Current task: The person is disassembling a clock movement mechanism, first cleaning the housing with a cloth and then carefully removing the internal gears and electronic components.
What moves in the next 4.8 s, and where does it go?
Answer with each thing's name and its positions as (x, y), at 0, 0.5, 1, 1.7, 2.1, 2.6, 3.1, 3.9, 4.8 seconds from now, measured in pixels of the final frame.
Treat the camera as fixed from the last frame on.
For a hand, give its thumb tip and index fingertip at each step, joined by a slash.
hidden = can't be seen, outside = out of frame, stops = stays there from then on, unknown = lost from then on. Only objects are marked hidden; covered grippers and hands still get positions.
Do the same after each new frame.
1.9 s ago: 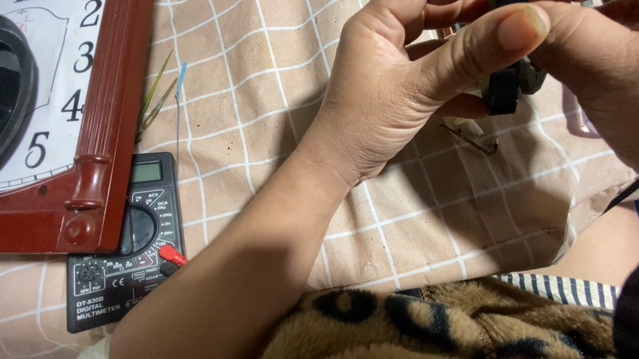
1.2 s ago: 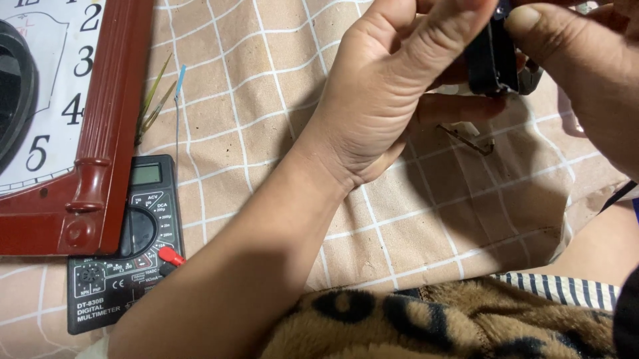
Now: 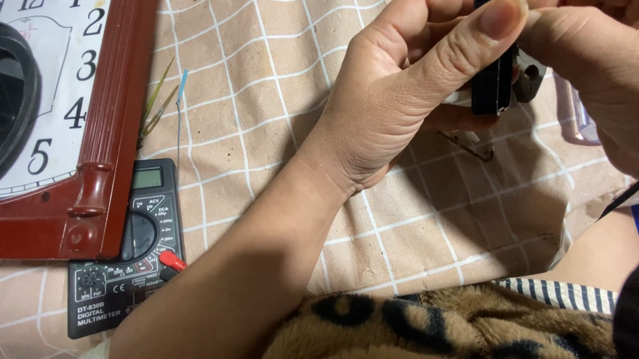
black plastic clock movement housing: (494, 65) (492, 68) (492, 71) (502, 80) (499, 65) (501, 67) (499, 63) (488, 53) (490, 59)
left hand: (501, 17)/(515, 4) (498, 26)/(517, 4) (506, 22)/(526, 18) (521, 51)/(519, 26) (488, 22)/(507, 25) (507, 29)/(521, 20) (501, 17)/(506, 25) outside/(485, 8) (450, 9)/(503, 16)

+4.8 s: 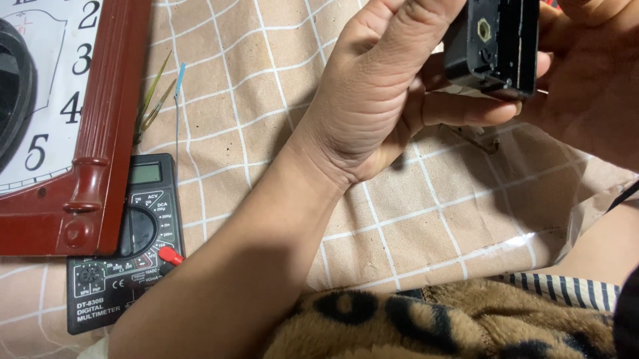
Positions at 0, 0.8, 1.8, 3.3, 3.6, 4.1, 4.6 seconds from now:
black plastic clock movement housing: (493, 42) (484, 38) (470, 28) (454, 24) (457, 23) (482, 39) (487, 48)
right hand: outside outside outside (561, 21)/outside (533, 41)/outside (544, 36)/outside (535, 37)/outside

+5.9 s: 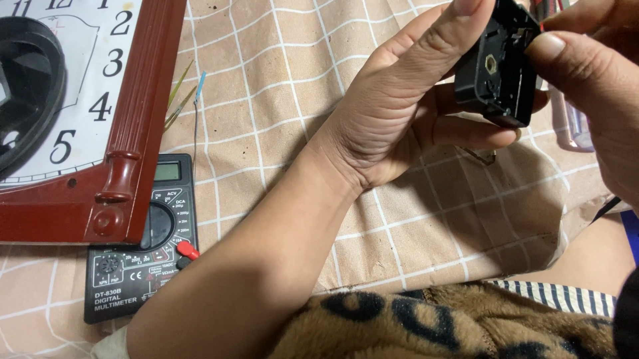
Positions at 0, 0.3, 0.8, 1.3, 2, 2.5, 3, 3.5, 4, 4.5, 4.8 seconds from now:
black plastic clock movement housing: (497, 64) (493, 62) (497, 62) (495, 61) (498, 73) (502, 73) (505, 76) (501, 68) (504, 54) (513, 70) (515, 77)
left hand: (472, 4)/(513, 11) (464, 4)/(507, 15) (461, 8)/(510, 20) outside/(519, 22) (478, 15)/(528, 10) (480, 12)/(531, 9) (496, 21)/(530, 14) (474, 11)/(501, 23) (465, 13)/(500, 8) (515, 58)/outside (521, 61)/(534, 4)
right hand: (541, 42)/(536, 18) (533, 54)/(532, 26) (540, 54)/(543, 20) (576, 32)/(545, 34) (534, 42)/(551, 37) (529, 43)/(526, 26) (537, 37)/(512, 15) (536, 27)/(494, 37) (544, 14)/(541, 21) (547, 15)/(547, 29) (530, 24)/(543, 40)

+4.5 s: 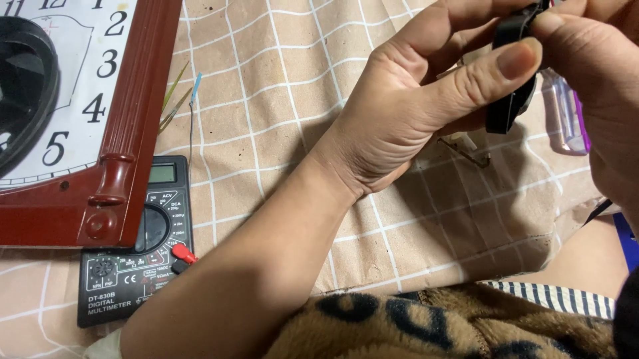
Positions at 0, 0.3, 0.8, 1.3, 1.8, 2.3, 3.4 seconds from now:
black plastic clock movement housing: (513, 72) (514, 79) (498, 54) (455, 20) (462, 28) (420, 119) (406, 120)
left hand: (515, 60)/outside (521, 63)/(534, 7) (478, 16)/(495, 7) outside outside (377, 80)/(410, 72) (353, 81)/(397, 73)
right hand: (545, 18)/(545, 32) (529, 26)/(542, 42) (535, 23)/(528, 32) outside/(592, 26) (553, 39)/(558, 36) (497, 117)/(499, 118) (467, 129)/(476, 128)

